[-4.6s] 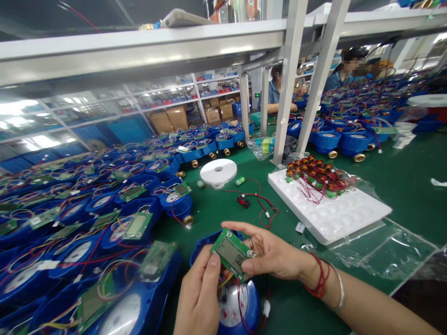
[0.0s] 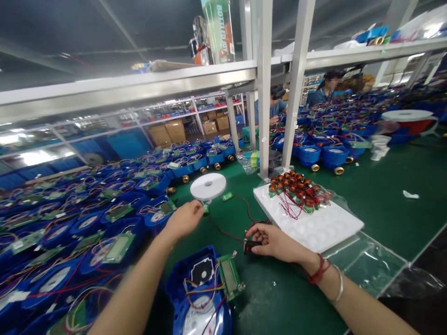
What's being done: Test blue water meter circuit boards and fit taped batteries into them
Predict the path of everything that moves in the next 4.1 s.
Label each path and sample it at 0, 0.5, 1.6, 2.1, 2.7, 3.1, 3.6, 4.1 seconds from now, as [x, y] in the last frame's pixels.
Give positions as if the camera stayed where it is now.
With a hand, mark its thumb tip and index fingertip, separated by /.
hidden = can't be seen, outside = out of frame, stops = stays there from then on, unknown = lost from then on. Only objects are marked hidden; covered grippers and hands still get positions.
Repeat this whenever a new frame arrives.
small black tester with red and black leads: [252, 247] [255, 251] [249, 245] [229, 218] [227, 229] [226, 228] hidden hidden
small green battery: [205, 209] hidden [246, 182] stops
left hand: [204, 210]/[201, 211] [221, 215]/[219, 212] [250, 225]/[246, 220] [239, 211]/[236, 206] [240, 208]/[237, 205] [250, 215]/[247, 211] stops
right hand: [252, 252]/[248, 238] [261, 254]/[250, 241] [276, 257]/[265, 243] [301, 294]/[286, 273] [298, 291]/[284, 273] [299, 293]/[287, 273] [299, 291]/[287, 275] [301, 292]/[288, 278]

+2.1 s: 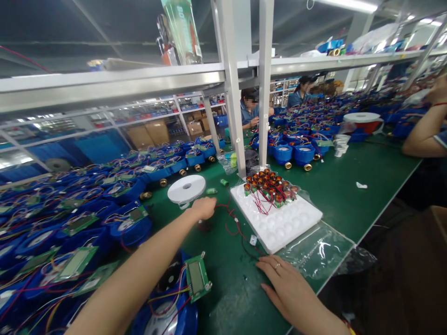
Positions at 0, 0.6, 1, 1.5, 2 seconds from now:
small black tester with red and black leads: [203, 220] [202, 230] [202, 230] hidden hidden
left hand: [215, 212]/[214, 207] [216, 208]/[214, 206] [226, 214]/[224, 211] stops

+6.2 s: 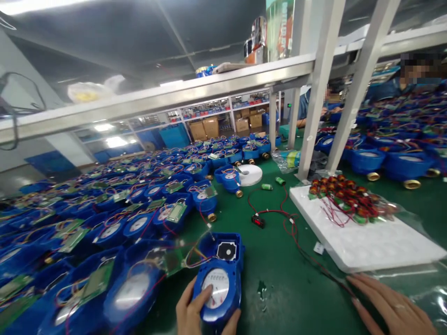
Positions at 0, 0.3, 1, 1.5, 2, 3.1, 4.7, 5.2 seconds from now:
green LCD circuit board: [193, 251] [193, 251] [189, 247] [200, 235] [199, 245] [236, 254] [238, 243] [238, 243]
blue water meter with circuit board: [138, 284] [153, 276] [148, 285] [116, 289] [175, 252] stops

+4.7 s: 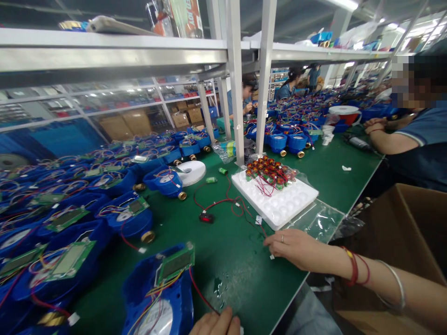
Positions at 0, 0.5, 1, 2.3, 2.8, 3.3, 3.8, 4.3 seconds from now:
right hand: [277, 250]/[271, 257] [247, 274]/[243, 273] [242, 280]/[242, 283] [241, 282]/[244, 287] [240, 286]/[243, 288] [240, 285]/[242, 288] [240, 285]/[242, 290] [241, 288]/[247, 294]

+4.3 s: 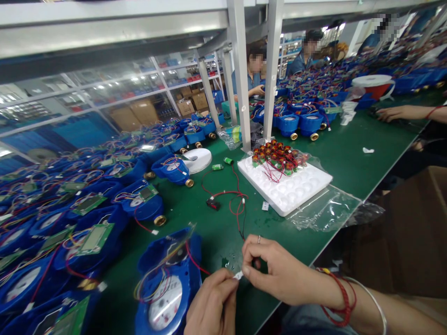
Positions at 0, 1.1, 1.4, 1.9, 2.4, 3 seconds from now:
blue water meter: [168, 282] [168, 282] [168, 282] [166, 283] [171, 283] [181, 283]
left hand: [230, 286]/[239, 285] [93, 286]/[93, 277] [133, 253]/[144, 247] [144, 255]/[153, 250] [152, 259]/[155, 253] [152, 258]/[161, 258]
right hand: [246, 270]/[251, 276] [234, 265]/[228, 266] [219, 230]/[216, 229] [184, 236]/[193, 241] [180, 241]/[193, 236] [183, 243]/[179, 249]

